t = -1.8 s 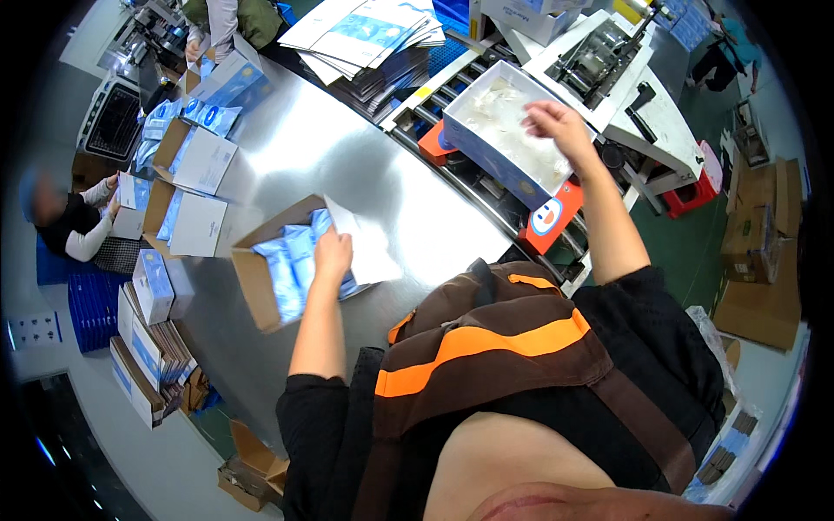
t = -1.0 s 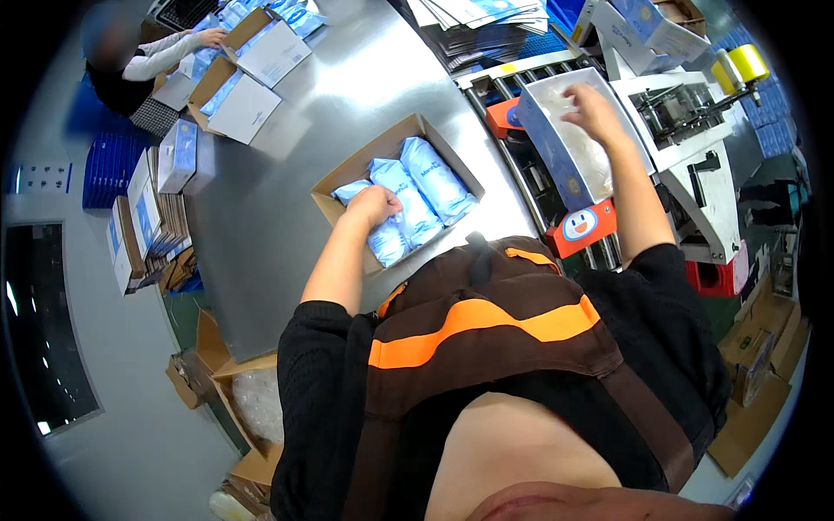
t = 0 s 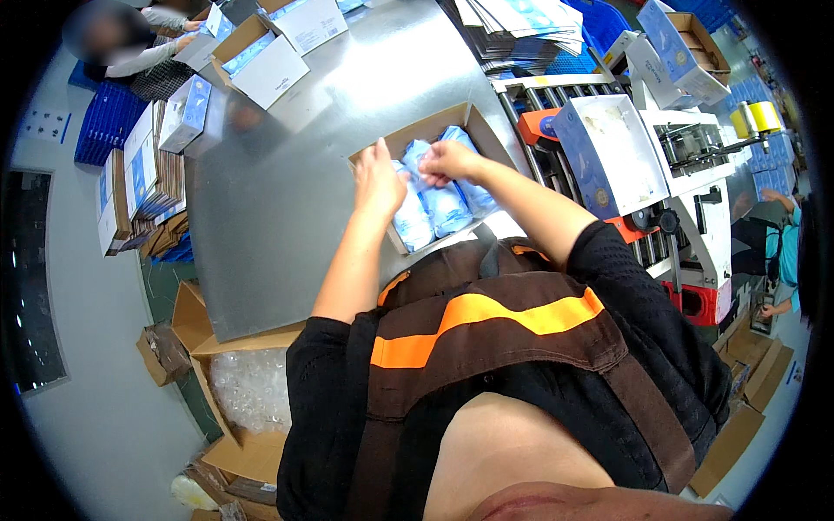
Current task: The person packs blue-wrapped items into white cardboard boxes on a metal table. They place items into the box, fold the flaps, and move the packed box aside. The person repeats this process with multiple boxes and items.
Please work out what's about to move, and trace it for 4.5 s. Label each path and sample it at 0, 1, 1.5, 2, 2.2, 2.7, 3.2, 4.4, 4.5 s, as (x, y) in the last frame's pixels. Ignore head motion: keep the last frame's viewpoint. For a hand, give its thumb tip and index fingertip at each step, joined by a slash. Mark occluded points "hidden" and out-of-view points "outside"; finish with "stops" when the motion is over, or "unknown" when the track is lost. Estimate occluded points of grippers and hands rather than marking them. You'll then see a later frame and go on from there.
white cardboard box of blue packs: (430, 186) (430, 181) (450, 204) (529, 196) (549, 180) hidden hidden hidden hidden
white cardboard box of blue packs: (431, 90) (431, 90) (431, 90) (431, 90) (431, 90) (488, 160) (457, 179) (451, 172) (449, 169)
left hand: (403, 173)/(377, 141) (443, 200)/(432, 182) (452, 221)/(434, 184) (531, 239)/(531, 178) (502, 159)/(504, 114) (488, 208)/(482, 196) (434, 166)/(423, 153) (443, 210)/(402, 183) (437, 203)/(389, 185)
right hand: (420, 165)/(423, 167) (398, 109)/(410, 108) (459, 196)/(458, 185) (545, 177)/(545, 174) (574, 186)/(573, 181) (571, 186)/(569, 182) (605, 115)/(606, 116) (459, 153)/(477, 157) (454, 147)/(469, 146)

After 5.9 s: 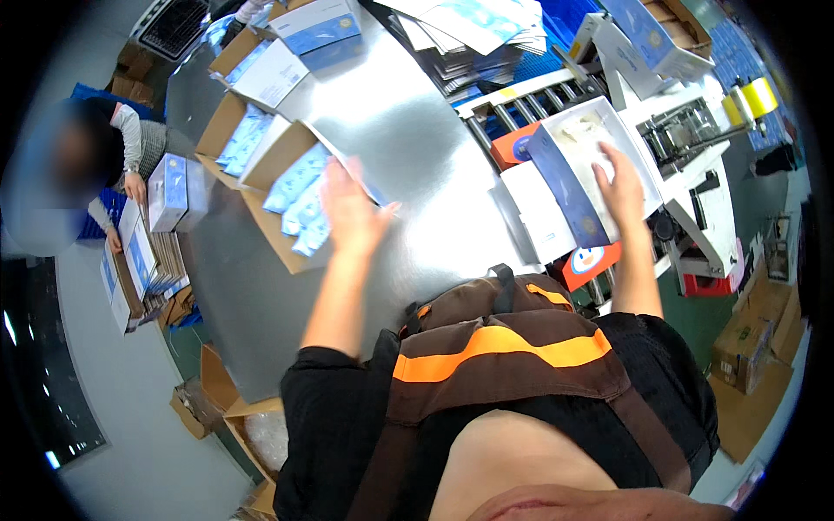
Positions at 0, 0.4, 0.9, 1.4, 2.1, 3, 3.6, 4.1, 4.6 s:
white cardboard box of blue packs: (306, 195) (367, 237) (394, 249) (394, 249) (395, 242) (405, 249) (424, 255) (523, 219) hidden
white cardboard box of blue packs: (242, 139) (242, 139) (242, 139) (242, 139) (242, 139) (242, 139) (242, 139) (242, 139) (263, 192)
left hand: (386, 206)/(358, 168) (426, 232)/(414, 240) (507, 205)/(497, 181) (371, 249)/(367, 248) (439, 284)/(402, 261) (409, 253)/(367, 206) (438, 266)/(416, 225) (523, 227)/(513, 182) (294, 213)/(290, 215)
right hand: (593, 172)/(599, 151) (594, 180)/(604, 168) (562, 181)/(564, 174) (414, 224)/(412, 218) (424, 252)/(434, 245) (410, 242)/(396, 227) (437, 249)/(435, 217) (542, 208)/(537, 188) (585, 173)/(577, 159)

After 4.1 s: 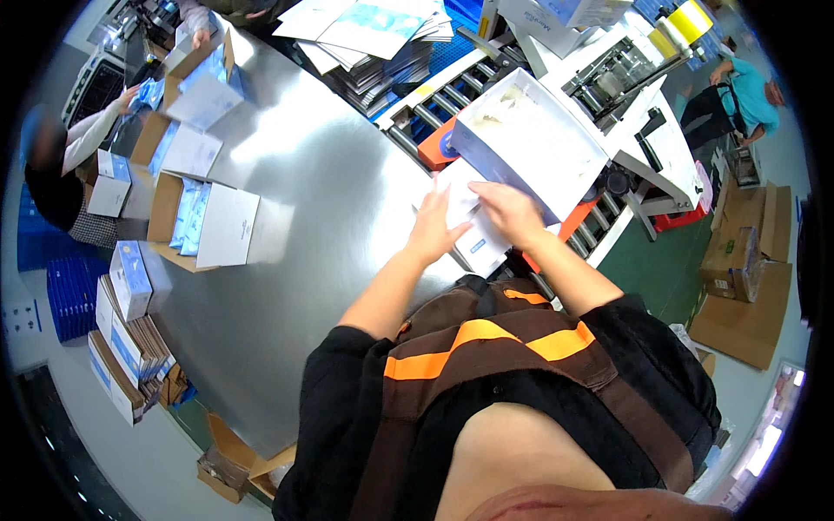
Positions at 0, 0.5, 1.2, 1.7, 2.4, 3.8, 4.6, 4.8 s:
white cardboard box of blue packs: (203, 223) (212, 256) (369, 280) (369, 280) (372, 272) (375, 268) (395, 262) (460, 224)
left hand: (471, 227)/(451, 183) (247, 270)/(244, 272) (369, 258)/(375, 248) (365, 304)/(354, 298) (336, 316)/(305, 302) (390, 283)/(366, 276) (426, 304)/(383, 251) (488, 268)/(449, 213)
right hand: (486, 204)/(475, 185) (524, 154)/(512, 142) (424, 238)/(409, 218) (536, 157)/(535, 146) (546, 158)/(542, 138) (382, 268)/(395, 259) (416, 259)/(401, 239) (478, 225)/(470, 204)

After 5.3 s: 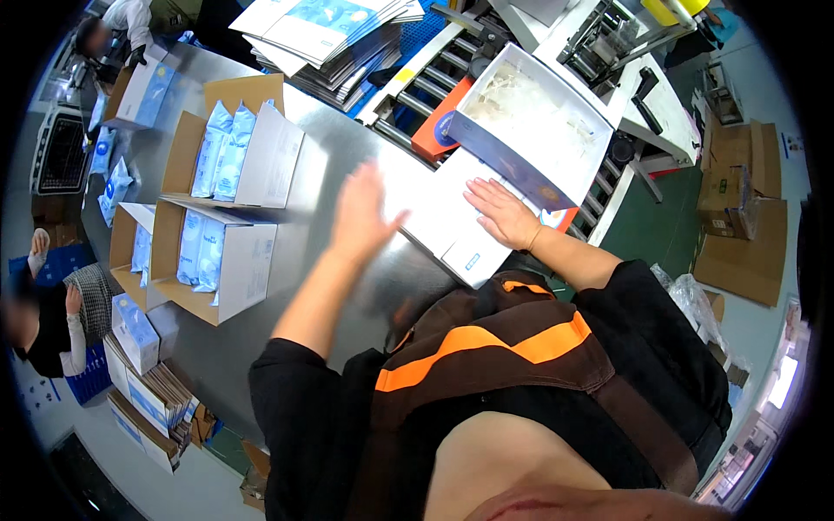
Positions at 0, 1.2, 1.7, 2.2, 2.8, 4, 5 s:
white cardboard box of blue packs: (232, 147) (388, 277) (394, 287) (394, 287) (399, 291) (401, 271) hidden
small clear plastic hook: hidden hidden (455, 246) (397, 273) hidden hidden hidden
left hand: (407, 212)/(383, 168) (313, 318)/(318, 290) (444, 252)/(432, 228) (358, 278)/(353, 265) (389, 350)/(316, 329) (418, 322)/(378, 272) (236, 224)/(240, 242)
right hand: (483, 217)/(469, 194) (532, 106)/(530, 101) (466, 230)/(461, 226) (403, 262)/(397, 259) (458, 220)/(466, 218) (406, 279)/(386, 257) (525, 119)/(517, 105)

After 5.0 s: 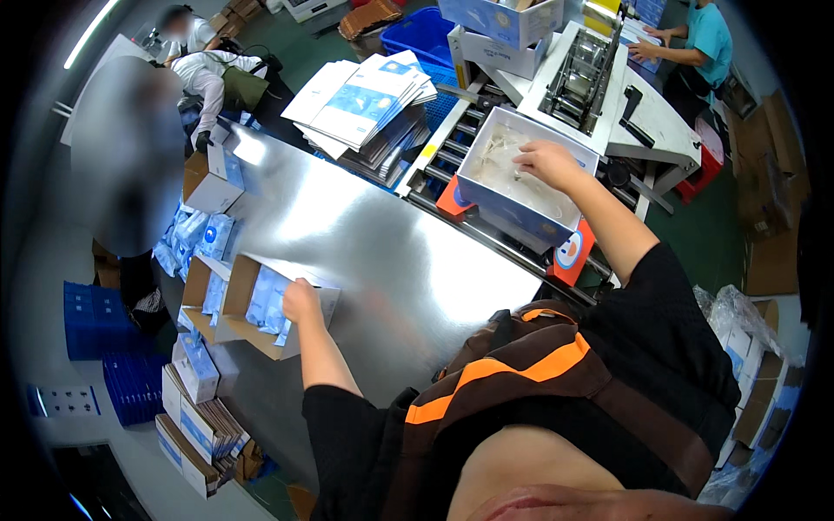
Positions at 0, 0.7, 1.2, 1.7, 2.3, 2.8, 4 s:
white cardboard box of blue packs: (274, 307) (437, 315) (437, 315) (437, 318) (436, 316) (441, 314) (507, 243)
left hand: (298, 275)/(301, 291) (431, 316)/(432, 306) (409, 314)/(407, 311) (428, 353)/(405, 338) (478, 364)/(423, 333) (441, 311)/(440, 301) (386, 275)/(372, 254)
right hand: (525, 170)/(517, 159) (474, 230)/(466, 222) (532, 143)/(531, 140) (486, 242)/(477, 238) (457, 284)/(470, 283) (404, 277)/(398, 266) (537, 181)/(519, 144)

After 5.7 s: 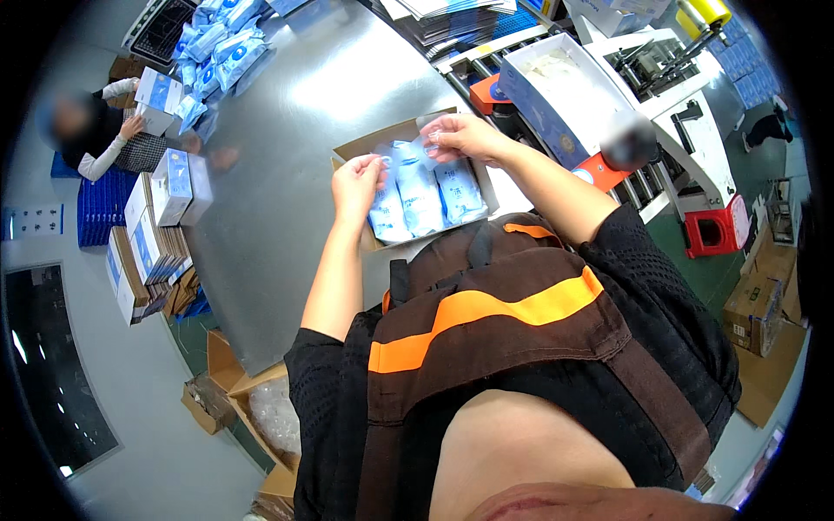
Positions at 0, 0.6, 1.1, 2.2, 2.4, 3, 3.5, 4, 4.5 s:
white cardboard box of blue packs: (414, 186) (414, 186) (414, 181) (471, 166) (500, 153) hidden hidden hidden hidden
small clear plastic hook: hidden hidden hidden hidden hidden hidden hidden (411, 165) (403, 184)
left hand: (379, 160)/(381, 158) (411, 213)/(389, 198) (432, 232)/(398, 203) (475, 224)/(457, 162) (512, 209)/(487, 150) (510, 161)/(516, 159) (432, 188)/(441, 188) (383, 221)/(387, 216) (382, 247)/(387, 235)
right hand: (429, 140)/(420, 134) (422, 161)/(417, 157) (434, 176)/(431, 181) (487, 166)/(480, 152) (507, 151)/(500, 138) (526, 179)/(520, 176) (620, 94)/(619, 89) (422, 151)/(416, 149) (418, 181)/(416, 181)

